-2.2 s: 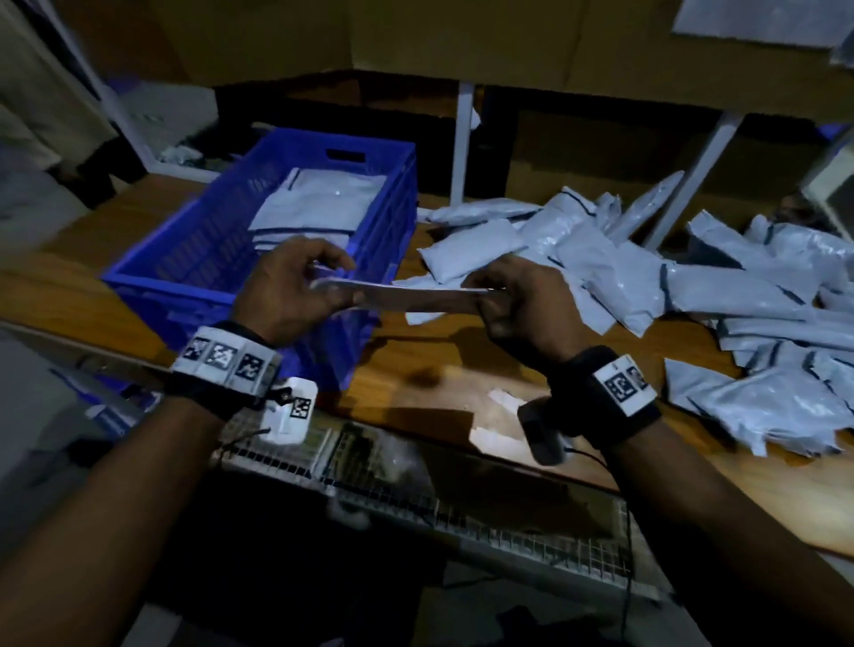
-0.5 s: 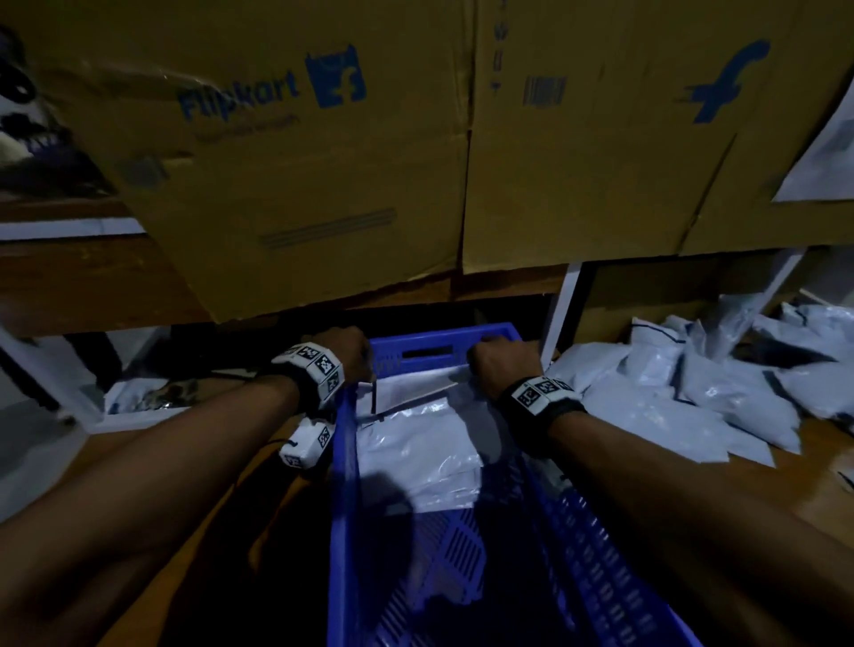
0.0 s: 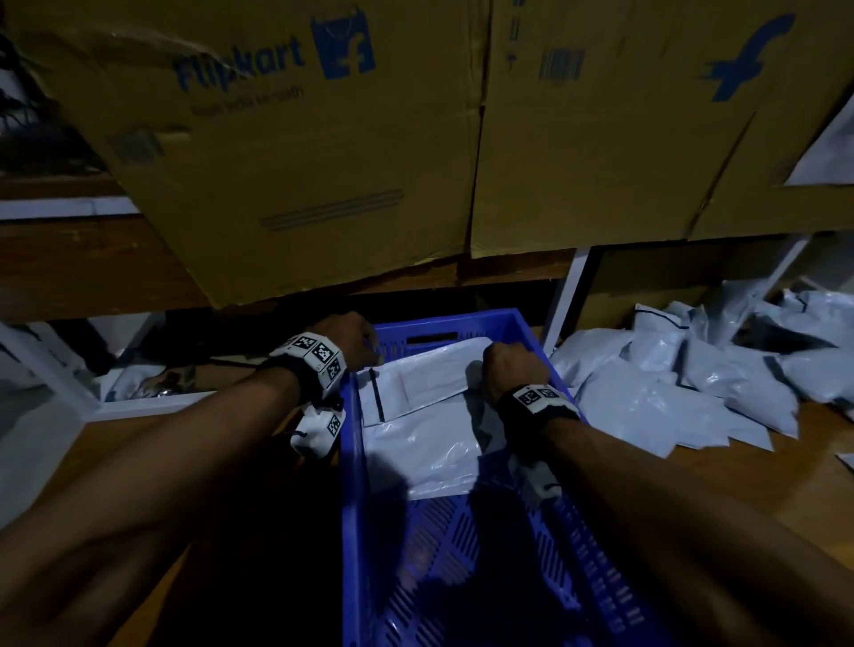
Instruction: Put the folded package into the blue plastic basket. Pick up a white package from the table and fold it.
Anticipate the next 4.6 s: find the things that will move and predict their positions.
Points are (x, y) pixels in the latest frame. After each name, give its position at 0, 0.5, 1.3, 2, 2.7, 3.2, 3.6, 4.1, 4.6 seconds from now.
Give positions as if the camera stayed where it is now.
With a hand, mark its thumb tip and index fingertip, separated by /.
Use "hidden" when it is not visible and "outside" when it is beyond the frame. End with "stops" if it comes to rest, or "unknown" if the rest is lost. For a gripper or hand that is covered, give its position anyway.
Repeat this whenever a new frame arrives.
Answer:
white plastic package: (618, 394) (618, 394) (618, 394) (618, 394) (618, 399) (651, 401) (824, 517) (822, 576) (820, 571)
left hand: (379, 363)/(371, 355) (387, 394)/(380, 356) (355, 393)/(341, 371) outside (645, 425)/(592, 429) (655, 413)/(639, 427) (836, 551)/(809, 543) (817, 591)/(776, 572) outside/(812, 530)
right hand: (495, 366)/(496, 364) (480, 372)/(496, 362) (526, 360)/(539, 370) outside (782, 436)/(791, 441) (777, 418)/(780, 419) outside outside outside/(817, 528)

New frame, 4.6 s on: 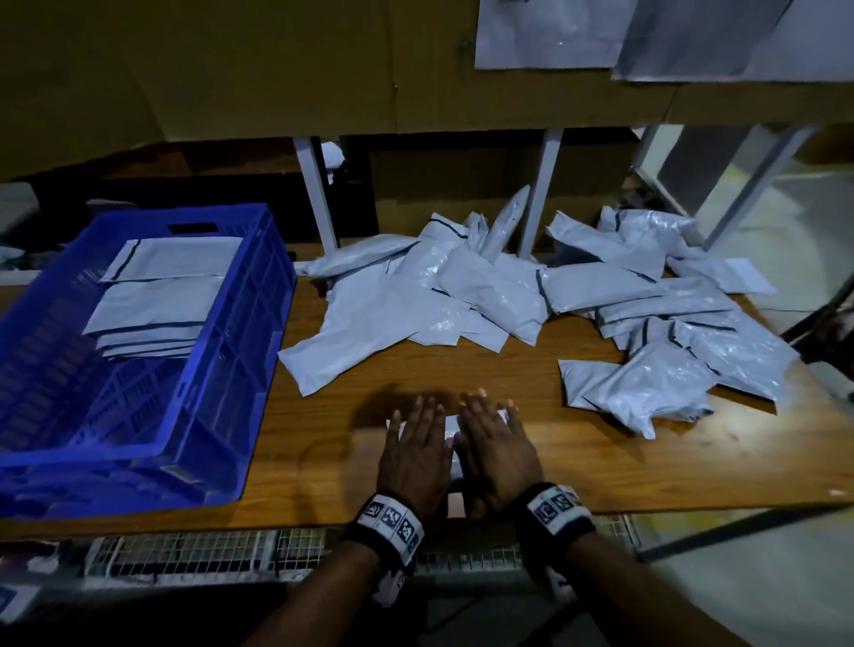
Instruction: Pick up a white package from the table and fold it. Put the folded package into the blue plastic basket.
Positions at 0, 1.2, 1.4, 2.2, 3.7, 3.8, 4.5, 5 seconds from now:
white plastic package: (452, 440) (453, 442) (453, 442) (446, 451) (444, 452) (445, 453) (436, 467) (396, 407)
left hand: (452, 441)/(445, 404) (452, 450)/(442, 411) (450, 447)/(446, 407) (420, 493)/(429, 464) (443, 459)/(438, 428) (443, 460)/(439, 426) (446, 472)/(414, 430) (412, 426)/(394, 409)
right hand: (462, 436)/(463, 406) (461, 441)/(462, 413) (460, 441)/(460, 414) (489, 490)/(479, 460) (453, 455)/(457, 423) (452, 455)/(458, 423) (498, 447)/(510, 423) (466, 456)/(466, 444)

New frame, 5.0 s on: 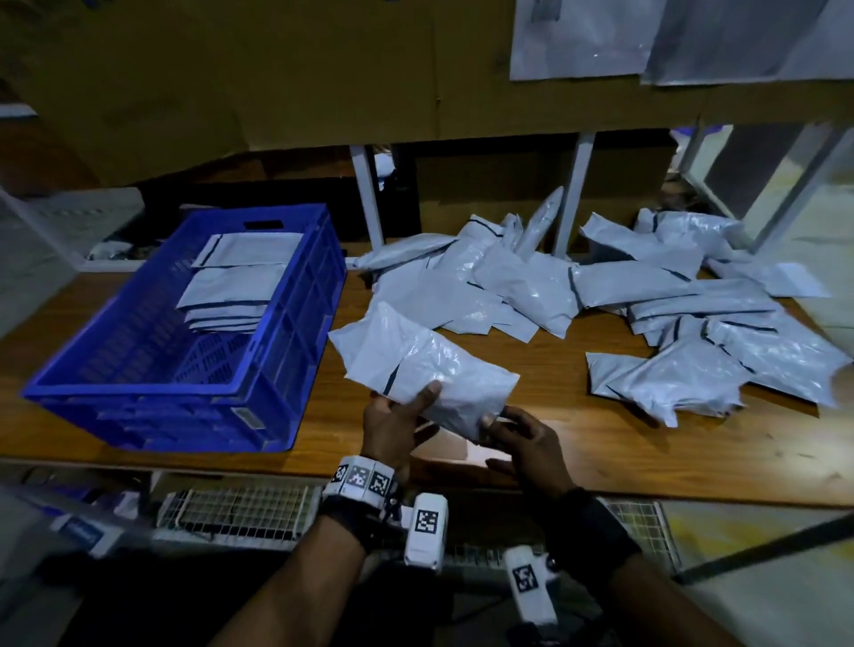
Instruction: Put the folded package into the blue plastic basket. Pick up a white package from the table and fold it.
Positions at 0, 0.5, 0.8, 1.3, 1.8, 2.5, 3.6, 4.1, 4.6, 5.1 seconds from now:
white plastic package: (424, 370) (272, 311) (178, 255) (224, 252) (232, 273) stops
left hand: (437, 387)/(424, 375) (184, 314)/(180, 305) (100, 261)/(104, 260) (161, 253)/(151, 257) (177, 252)/(161, 260) (180, 249)/(168, 257) (66, 249)/(70, 254) (248, 282)/(249, 288) (490, 350)/(483, 352) (610, 355)/(595, 355)
right hand: (485, 420)/(487, 412) (319, 322)/(334, 324) (206, 256)/(221, 255) (249, 241)/(271, 244) (260, 270)/(284, 262) (252, 263)/(257, 268) (208, 239)/(221, 257) (352, 301)/(361, 316) (571, 375)/(571, 387) (687, 380)/(693, 384)

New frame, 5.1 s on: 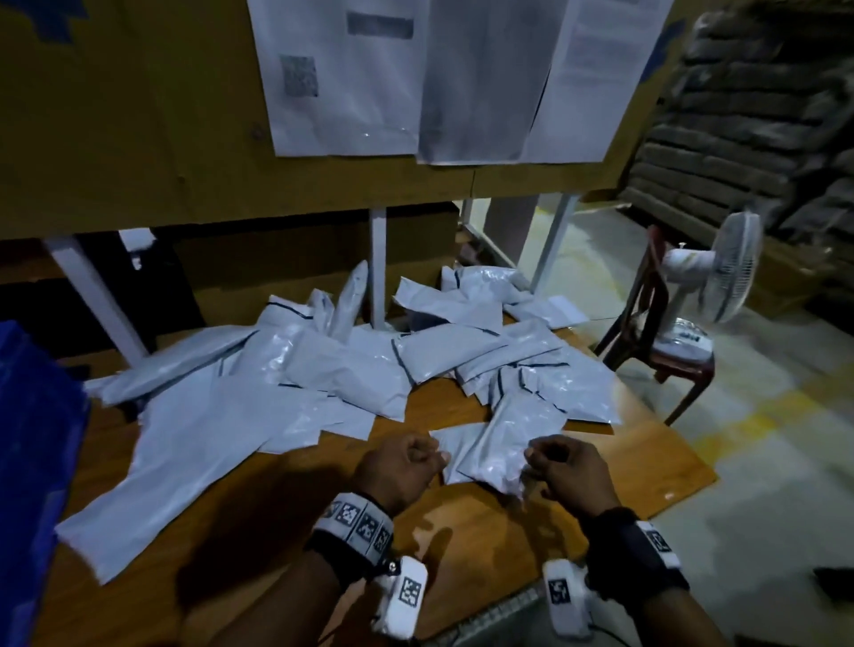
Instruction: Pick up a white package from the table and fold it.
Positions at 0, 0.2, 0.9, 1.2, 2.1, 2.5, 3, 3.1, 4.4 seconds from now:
white plastic package: (514, 435) (515, 434) (398, 471) (298, 563) (291, 600) (298, 599) stops
left hand: (454, 451)/(438, 449) (499, 440)/(469, 425) (362, 500)/(351, 495) (224, 602)/(208, 576) (271, 625)/(250, 569) (270, 627)/(251, 569) (271, 626)/(254, 567) (270, 624)/(255, 567) (266, 635)/(257, 591)
right hand: (524, 451)/(530, 452) (535, 425)/(556, 417) (461, 445)/(464, 450) (364, 555)/(375, 552) (266, 634)/(293, 555) (277, 622)/(296, 553) (277, 622)/(293, 553) (276, 626)/(292, 555) (321, 606)/(327, 564)

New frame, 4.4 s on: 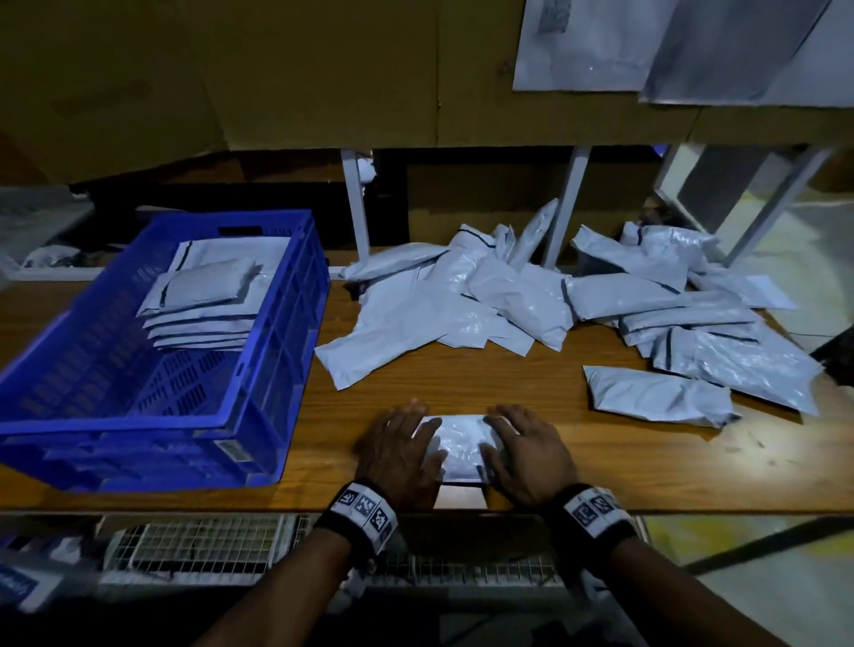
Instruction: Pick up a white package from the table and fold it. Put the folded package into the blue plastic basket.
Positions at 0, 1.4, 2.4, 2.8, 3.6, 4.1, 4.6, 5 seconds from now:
white plastic package: (462, 447) (456, 448) (475, 478) (429, 378) (202, 204) (214, 225) (221, 245) (218, 248)
left hand: (441, 452)/(435, 426) (451, 453)/(442, 416) (466, 505)/(465, 477) (407, 351)/(420, 360) (119, 190)/(122, 194) (135, 221)/(125, 232) (136, 246)/(132, 235) (139, 249)/(131, 236)
right hand: (484, 447)/(488, 425) (467, 449)/(472, 413) (556, 420)/(547, 422) (511, 376)/(502, 369) (258, 191)/(282, 185) (258, 208)/(285, 194) (277, 222)/(284, 217) (265, 229)/(289, 218)

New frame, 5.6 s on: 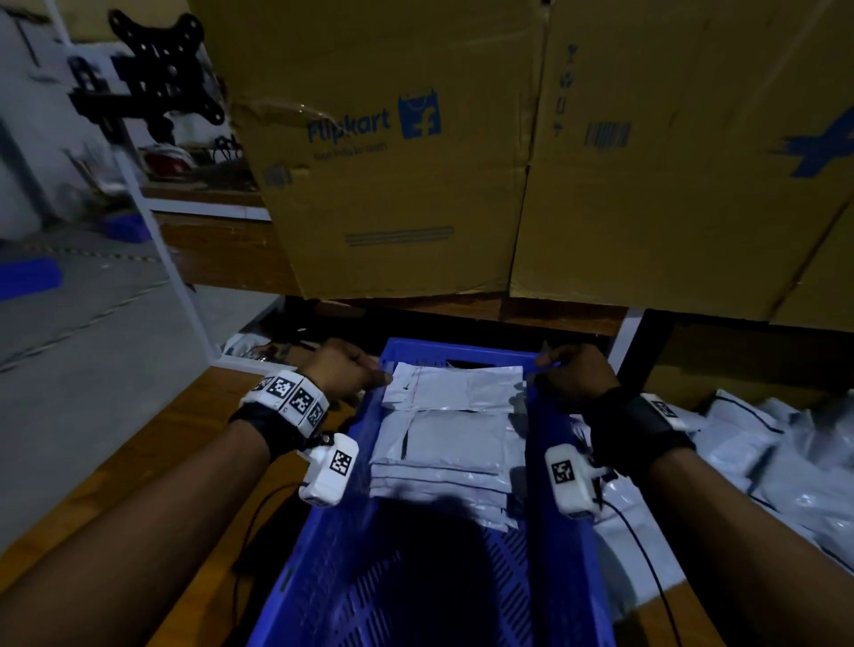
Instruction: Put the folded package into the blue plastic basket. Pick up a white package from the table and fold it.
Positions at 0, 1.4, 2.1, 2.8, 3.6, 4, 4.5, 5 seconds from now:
white plastic package: (843, 522) (843, 522) outside outside outside outside outside outside
left hand: (387, 376)/(376, 380) outside/(832, 545) outside/(796, 494) outside outside outside outside outside
right hand: (533, 383)/(539, 374) outside outside outside outside outside outside outside

